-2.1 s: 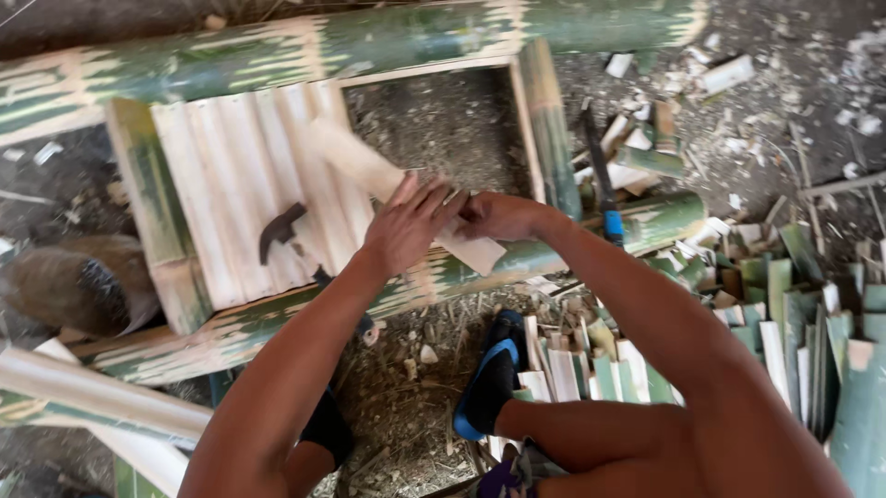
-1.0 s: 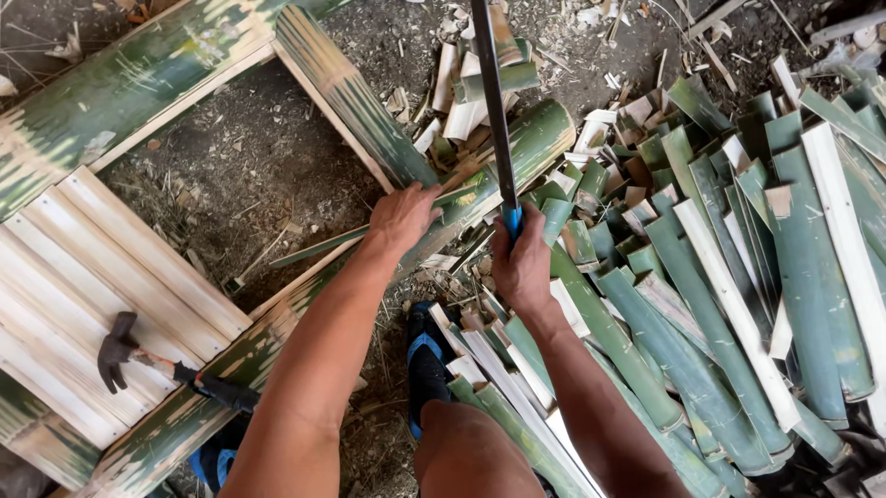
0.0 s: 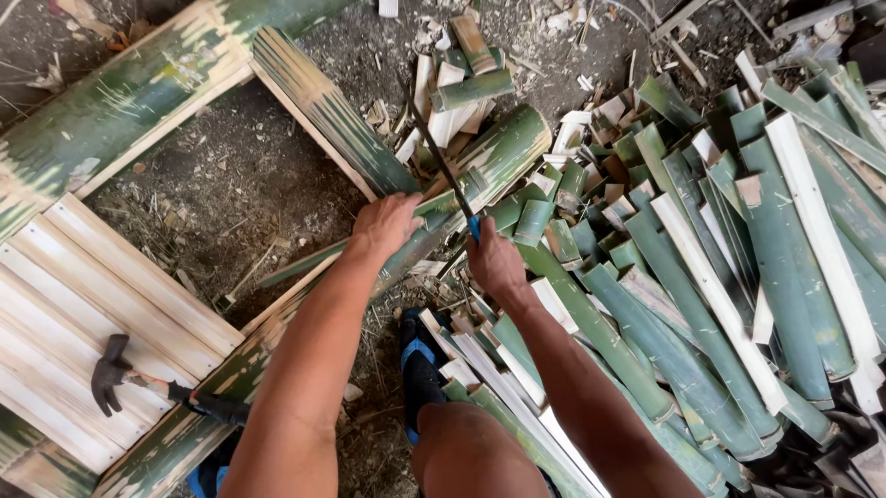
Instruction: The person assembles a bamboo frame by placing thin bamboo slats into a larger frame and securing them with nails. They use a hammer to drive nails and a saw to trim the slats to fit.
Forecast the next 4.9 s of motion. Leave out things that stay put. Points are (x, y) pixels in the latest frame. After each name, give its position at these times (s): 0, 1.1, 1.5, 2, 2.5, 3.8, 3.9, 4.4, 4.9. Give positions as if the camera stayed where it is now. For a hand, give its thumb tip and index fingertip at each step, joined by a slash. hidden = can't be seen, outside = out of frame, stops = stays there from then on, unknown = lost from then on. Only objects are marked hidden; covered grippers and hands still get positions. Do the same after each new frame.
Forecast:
claw hammer with black grip: (166, 390) (166, 390) (166, 390) (166, 390) (166, 390) (137, 405) (142, 395) (153, 389) (233, 332)
machete with blue and black handle: (446, 169) (417, 178) stops
pale bamboo slat: (352, 242) (266, 221) (164, 273) (145, 287) (146, 287) (118, 299) stops
left hand: (418, 222)/(413, 202) (319, 248)/(344, 217) (195, 314)/(200, 269) (189, 371)/(172, 338) (186, 373)/(167, 339) outside outside outside (62, 403)/(53, 392)
right hand: (468, 231)/(479, 228) (376, 229)/(381, 225) (253, 314)/(257, 291) (222, 329)/(234, 300) (222, 327)/(235, 300) (114, 447)/(107, 426) (112, 443)/(111, 421) (116, 438)/(120, 413) (204, 378)/(220, 366)

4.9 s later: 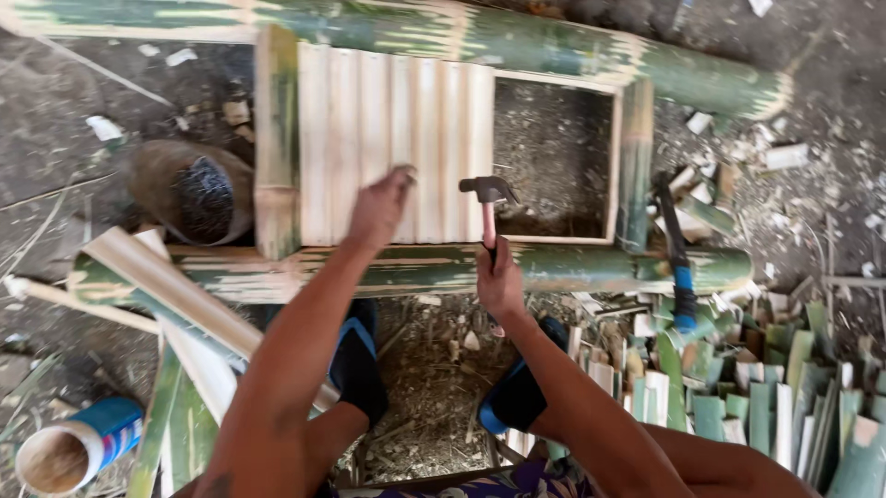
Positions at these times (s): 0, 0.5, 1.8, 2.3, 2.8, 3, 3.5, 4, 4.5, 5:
claw hammer with black grip: (489, 234) (520, 282) (524, 278) (502, 282) (432, 250) (365, 235) (344, 240) (345, 239) (419, 208) (518, 121)
left hand: (410, 183)/(413, 173) (477, 252)/(477, 249) (454, 233)/(491, 198) (455, 231)/(490, 200) (352, 197)/(358, 191) (247, 186)/(242, 179) (226, 217)/(230, 215) (214, 219)/(211, 217) (363, 155)/(368, 146) (477, 75)/(473, 68)
right hand: (484, 249)/(486, 250) (524, 303)/(528, 301) (518, 296)/(525, 290) (509, 304)/(516, 301) (433, 273)/(441, 265) (367, 256)/(378, 247) (347, 258)/(361, 250) (347, 259)/(361, 252) (418, 225)/(418, 232) (513, 143)/(516, 148)

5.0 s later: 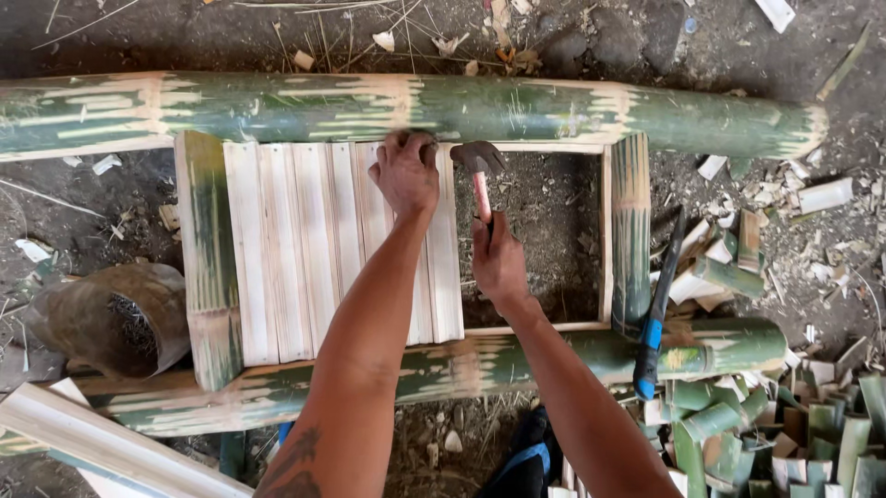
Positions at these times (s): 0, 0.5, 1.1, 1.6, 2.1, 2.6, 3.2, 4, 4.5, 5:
claw hammer with black grip: (482, 199) (470, 185) (485, 180) (460, 184) (474, 186) (385, 299) (329, 349) stops
long whitish bamboo slat: (111, 483) (111, 483) (111, 483) (111, 483) (111, 483) (111, 483) (111, 483) (49, 425) (354, 300) (468, 283)
left hand: (434, 146)/(428, 138) (436, 167)/(418, 139) (456, 242)/(433, 192) (448, 244)/(432, 193) (448, 245)/(431, 190) (243, 328)/(245, 317) (136, 452)/(133, 444) (84, 434)/(70, 416) (345, 296)/(332, 273) (459, 281)/(449, 268)
right hand: (479, 223)/(485, 226) (475, 210)/(476, 208) (479, 202)/(478, 198) (465, 216)/(471, 212) (475, 207)/(475, 214) (391, 339)/(397, 308) (284, 461)/(281, 442) (272, 481)/(271, 455) (402, 412)/(398, 384) (476, 344)/(482, 330)

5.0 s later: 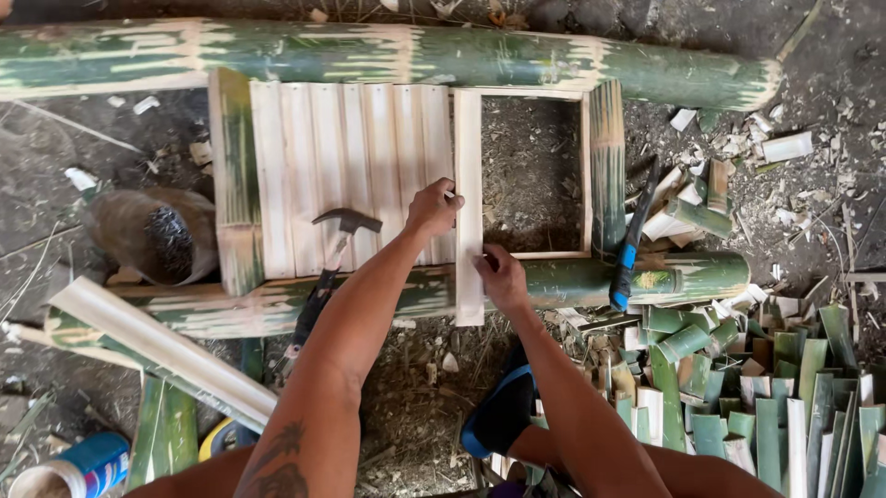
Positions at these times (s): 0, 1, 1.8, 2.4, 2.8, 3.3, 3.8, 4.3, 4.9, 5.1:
machete with blue and black handle: (634, 232) (634, 232) (634, 232) (648, 242) (666, 251) (646, 267) (705, 244) (707, 225) (657, 283) (687, 236)
long whitish bamboo slat: (469, 205) (474, 182) (473, 187) (513, 200) (564, 270) (579, 282) (632, 318) (649, 307) (609, 321) (637, 312)
left hand: (461, 200)/(452, 192) (460, 255)/(492, 223) (463, 262)/(489, 225) (539, 266)/(543, 236) (634, 292)/(605, 270) (641, 300)/(619, 265) (600, 338)/(591, 335) (619, 331)/(621, 307) (600, 342)/(586, 341) (608, 336)/(610, 320)
right hand: (477, 259)/(482, 250) (496, 232)/(488, 232) (512, 220)/(506, 217) (623, 281)/(651, 274) (650, 320)/(663, 317) (648, 333)/(652, 334) (678, 328)/(689, 327) (704, 311)/(715, 313) (680, 314)/(702, 311) (696, 311)/(712, 310)

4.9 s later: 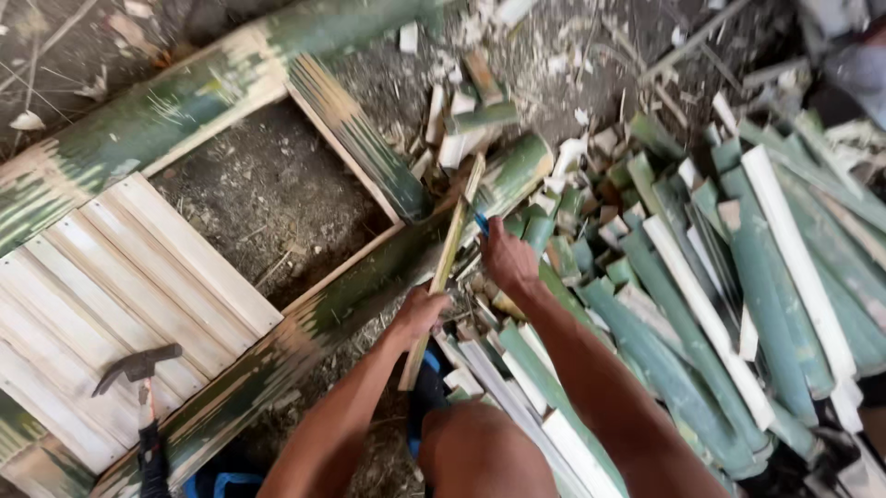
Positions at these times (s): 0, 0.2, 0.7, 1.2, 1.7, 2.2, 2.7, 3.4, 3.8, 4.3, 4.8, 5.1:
machete with blue and black handle: (465, 201) (448, 147) (456, 173) (423, 172) stops
long whitish bamboo slat: (443, 270) (449, 249) (423, 261) (327, 244) (222, 248) (210, 250) (180, 312) (209, 247) (207, 251) (213, 252) (202, 254) (202, 254)
left hand: (451, 291)/(445, 296) (444, 287)/(442, 268) (426, 281)/(420, 267) (325, 251)/(313, 245) (256, 347)/(245, 327) (252, 354)/(245, 338) (235, 318)/(228, 286) (207, 266)/(187, 256) (258, 305)/(221, 270) (256, 305)/(221, 270) (242, 316)/(211, 276) (104, 381)/(102, 365)
right hand: (482, 223)/(497, 205) (482, 216)/(495, 204) (478, 226)/(491, 210) (371, 279)/(381, 262) (265, 290)/(268, 277) (255, 287)/(270, 274) (265, 265)/(256, 266) (262, 298)/(266, 288) (265, 293)/(273, 281) (270, 288)/(276, 279) (260, 285)/(273, 268) (162, 428)/(165, 396)

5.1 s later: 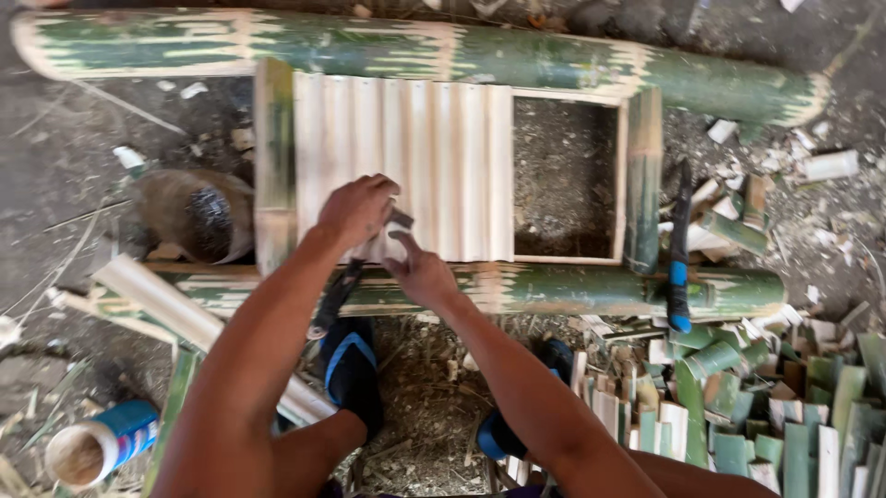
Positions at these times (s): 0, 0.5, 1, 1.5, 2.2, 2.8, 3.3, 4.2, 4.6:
claw hammer with black grip: (356, 266) (354, 256) (350, 259) (399, 237) (546, 288) (533, 310) (525, 306) (537, 305) (511, 312)
left hand: (394, 204)/(396, 192) (209, 228)/(215, 218) (228, 234)/(234, 232) (266, 201)/(269, 195) (493, 264)/(493, 257) (499, 269)/(501, 266) (500, 265)/(497, 264) (472, 246)/(516, 213) (478, 241)/(515, 211)
right hand: (391, 263)/(399, 243) (335, 256)/(351, 242) (333, 255)/(348, 244) (396, 236)/(389, 231) (531, 291)/(540, 303) (526, 323)/(532, 326) (520, 320)/(525, 321) (523, 318)/(522, 322) (503, 319)/(513, 321)

